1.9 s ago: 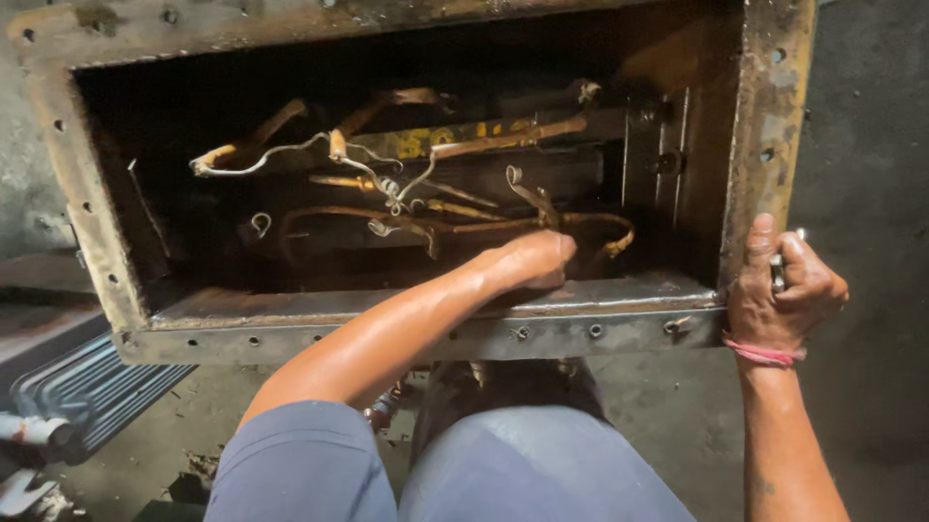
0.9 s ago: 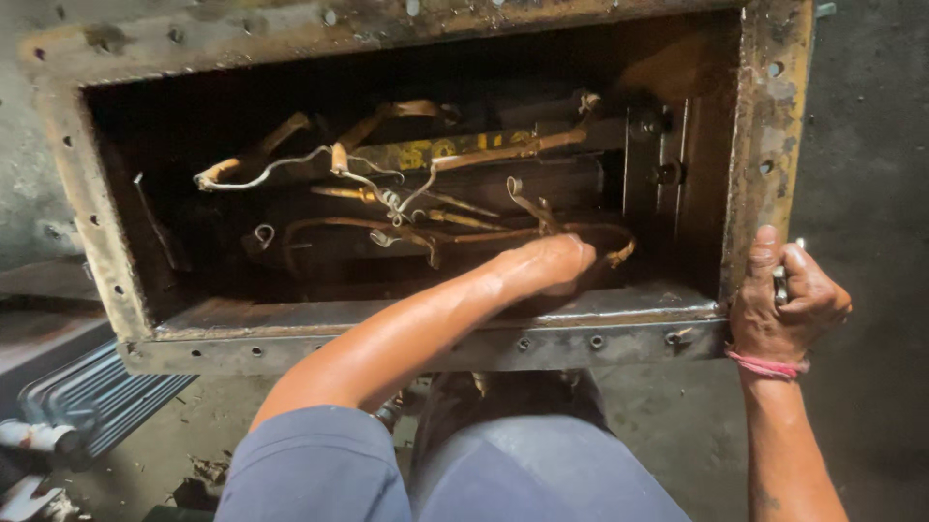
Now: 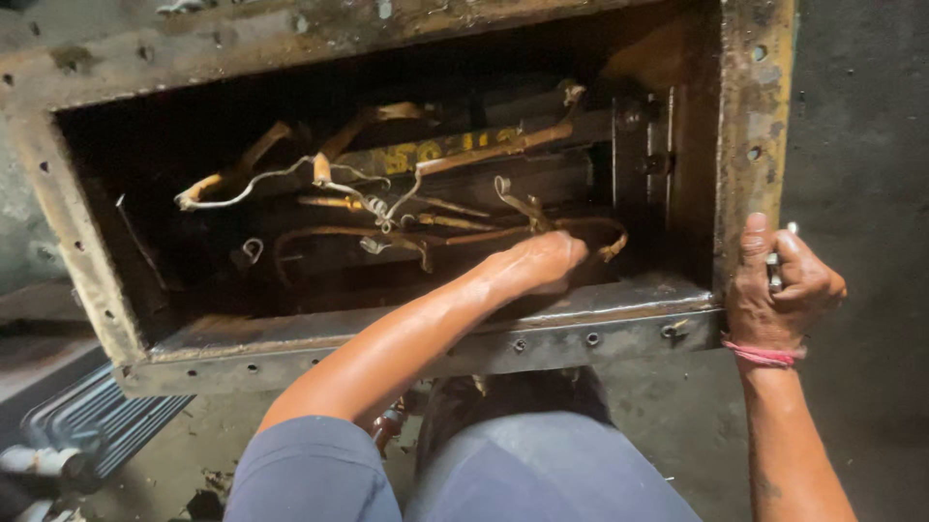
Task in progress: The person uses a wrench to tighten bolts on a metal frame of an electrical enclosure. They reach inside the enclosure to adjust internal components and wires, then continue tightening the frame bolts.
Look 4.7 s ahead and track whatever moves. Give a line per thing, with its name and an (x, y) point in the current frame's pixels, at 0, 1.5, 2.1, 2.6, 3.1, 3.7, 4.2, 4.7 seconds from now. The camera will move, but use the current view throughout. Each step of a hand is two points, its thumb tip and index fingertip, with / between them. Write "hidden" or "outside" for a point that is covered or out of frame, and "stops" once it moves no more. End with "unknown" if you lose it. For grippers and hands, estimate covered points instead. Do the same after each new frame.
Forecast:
left hand: (562, 268)/(563, 267) (452, 386)/(521, 343) (495, 358)/(566, 306) (529, 317)/(581, 275) (553, 269)/(567, 263) (549, 276)/(567, 266) (565, 276)/(552, 268) (542, 252)/(548, 237)

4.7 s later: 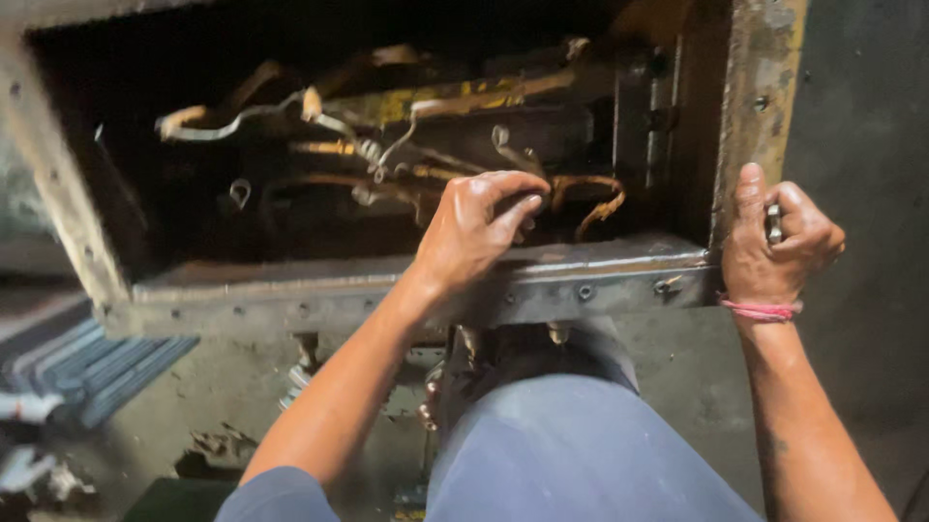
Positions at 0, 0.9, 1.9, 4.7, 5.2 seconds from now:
silver open-ended wrench: (775, 222) (741, 137) (742, 103) hidden hidden
left hand: (538, 205)/(544, 191) (549, 319)/(535, 303) (563, 308)/(551, 295) (548, 255)/(533, 245) (555, 268)/(537, 267)
right hand: (752, 193)/(760, 230) (701, 134)/(728, 148) (712, 106)/(734, 116) unknown

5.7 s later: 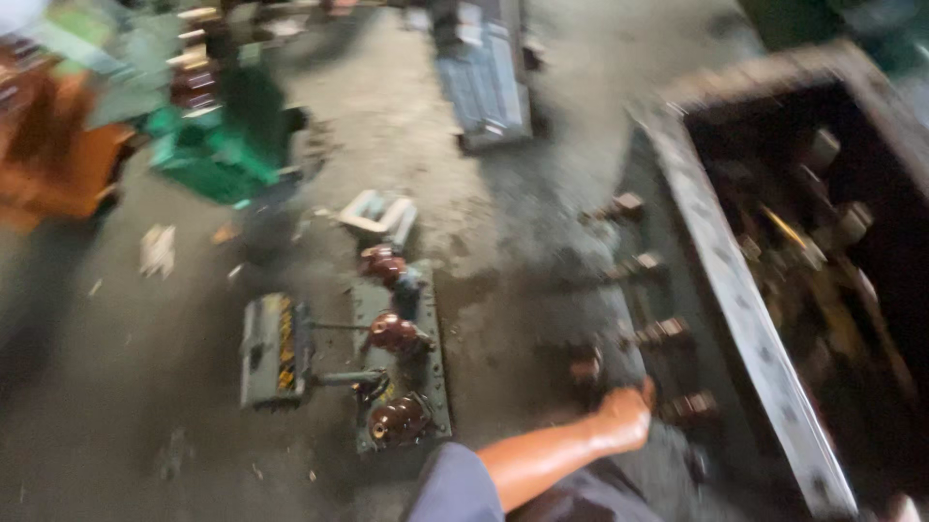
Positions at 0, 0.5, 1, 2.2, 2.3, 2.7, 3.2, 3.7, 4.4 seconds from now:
curved brown insulated lead wire: (817, 413) (817, 413) (817, 413) (817, 413) (817, 413) (763, 438) (799, 429) (799, 421) (773, 420)
left hand: (644, 420)/(646, 379) (606, 403)/(632, 363) (722, 363)/(725, 345) (731, 466)/(700, 478) (725, 466)/(702, 476) (666, 452)/(657, 447) (751, 435)/(729, 432) (757, 440)/(806, 452) (815, 476)/(809, 476)
right hand: (888, 446)/(888, 475) (877, 516)/outside outside outside outside outside outside outside outside

